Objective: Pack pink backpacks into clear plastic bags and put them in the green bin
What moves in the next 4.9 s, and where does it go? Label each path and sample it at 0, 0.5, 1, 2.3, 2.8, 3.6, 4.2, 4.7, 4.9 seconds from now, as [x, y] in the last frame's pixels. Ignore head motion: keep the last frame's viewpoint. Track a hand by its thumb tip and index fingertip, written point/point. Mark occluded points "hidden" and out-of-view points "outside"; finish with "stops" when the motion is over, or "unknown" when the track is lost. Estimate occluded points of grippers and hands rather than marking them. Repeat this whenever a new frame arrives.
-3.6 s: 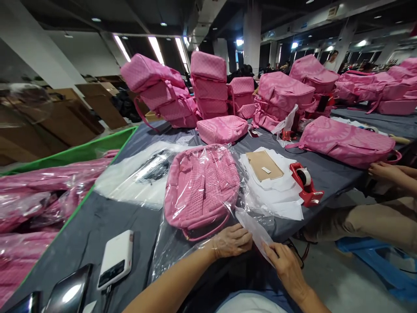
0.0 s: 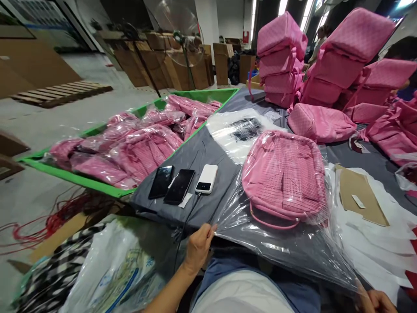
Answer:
clear plastic bag: [282, 196] [269, 197] [268, 197] [276, 196] [331, 205] [283, 191] [284, 188] [279, 186] [273, 184]

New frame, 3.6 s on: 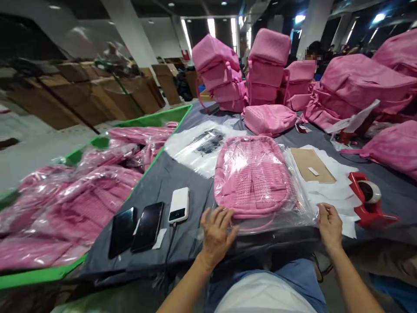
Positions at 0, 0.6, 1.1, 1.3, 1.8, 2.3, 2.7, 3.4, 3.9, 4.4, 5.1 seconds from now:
clear plastic bag: [254, 184] [255, 181] [251, 182] [246, 182] [244, 184] [246, 184] [252, 178] [253, 178] [256, 181] [248, 182] [246, 184]
left hand: [235, 221]/[235, 211] [239, 208]/[238, 211] [240, 203]/[235, 211] [242, 204]/[235, 212] [242, 206]/[235, 212] [244, 206]/[234, 213] [242, 203]/[237, 209] [241, 208]/[238, 208] [224, 203]/[225, 206] stops
right hand: [318, 204]/[318, 207] [326, 203]/[324, 204] [343, 206]/[344, 210] [388, 209]/[389, 215] [385, 206]/[389, 213] [363, 217]/[373, 234] [265, 210]/[276, 211] [261, 215]/[268, 205] [280, 209]/[287, 205] unknown

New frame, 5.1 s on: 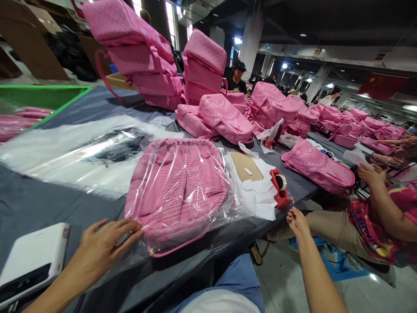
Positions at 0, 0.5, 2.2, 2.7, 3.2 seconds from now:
pink backpack: [179, 191] [179, 191] hidden [73, 168] hidden
clear plastic bag: [181, 195] [192, 186] hidden [91, 169] hidden
right hand: [288, 202]/[293, 209] [174, 218]/[188, 218] unknown

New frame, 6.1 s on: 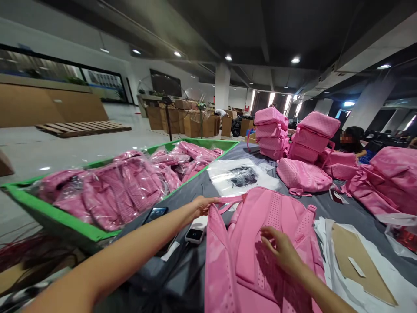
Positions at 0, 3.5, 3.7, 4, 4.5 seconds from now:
pink backpack: [267, 252] [266, 228] [262, 241] [261, 244] [263, 256]
left hand: [226, 198]/[218, 202] [296, 257]/[295, 260] [293, 270]/[283, 281] [261, 204]/[257, 208] [258, 211]/[260, 199]
right hand: [262, 238]/[257, 233] [297, 180]/[302, 185] [279, 198]/[285, 196] [280, 204]/[280, 195] [287, 219]/[285, 211]

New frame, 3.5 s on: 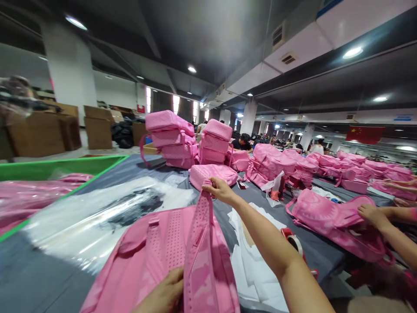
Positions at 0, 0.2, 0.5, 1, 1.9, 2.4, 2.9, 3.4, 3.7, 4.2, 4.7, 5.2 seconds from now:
pink backpack: [166, 265] [155, 288] [151, 288] [161, 293] [170, 295] [177, 273] [172, 291] [164, 306] [169, 302] [173, 302] outside [154, 289]
left hand: [200, 274]/[203, 276] [196, 295]/outside [153, 239]/[149, 247] [159, 245]/[160, 227] [194, 248]/[186, 236] [189, 252]/[187, 236] [181, 242]/[183, 233] outside outside outside/[184, 281] outside/[184, 294] [194, 270]/[185, 239]
right hand: [196, 188]/[203, 190] [185, 214]/[191, 208] [190, 218]/[190, 208] [198, 232]/[195, 224] [192, 225]/[196, 224] [202, 218]/[203, 214] [199, 233]/[194, 228] [182, 269]/[177, 259] [190, 256]/[184, 248] outside [177, 307]/[169, 312] [182, 222]/[177, 220]

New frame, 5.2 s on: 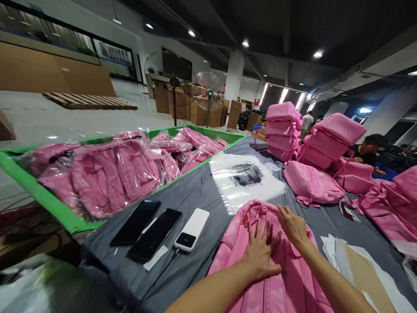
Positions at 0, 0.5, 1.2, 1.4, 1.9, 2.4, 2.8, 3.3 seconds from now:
pink backpack: [267, 265] [263, 243] [265, 240] [265, 243] outside stops
clear plastic bag: [248, 176] [246, 177] [245, 180] [243, 176] [264, 225] [253, 250] [263, 254] [260, 246]
left hand: [287, 274]/[283, 234] [274, 267]/[280, 239] [282, 268]/[280, 233] [283, 262]/[278, 233] [260, 243]/[263, 246] [233, 274]/[222, 297] [218, 265]/[218, 246] [219, 278]/[227, 272]
right hand: [280, 215]/[275, 209] [251, 196]/[254, 198] [266, 179]/[264, 180] [266, 179]/[267, 180] [267, 229]/[268, 236] [256, 237]/[262, 247] [257, 229]/[261, 238] [299, 271]/[294, 268]

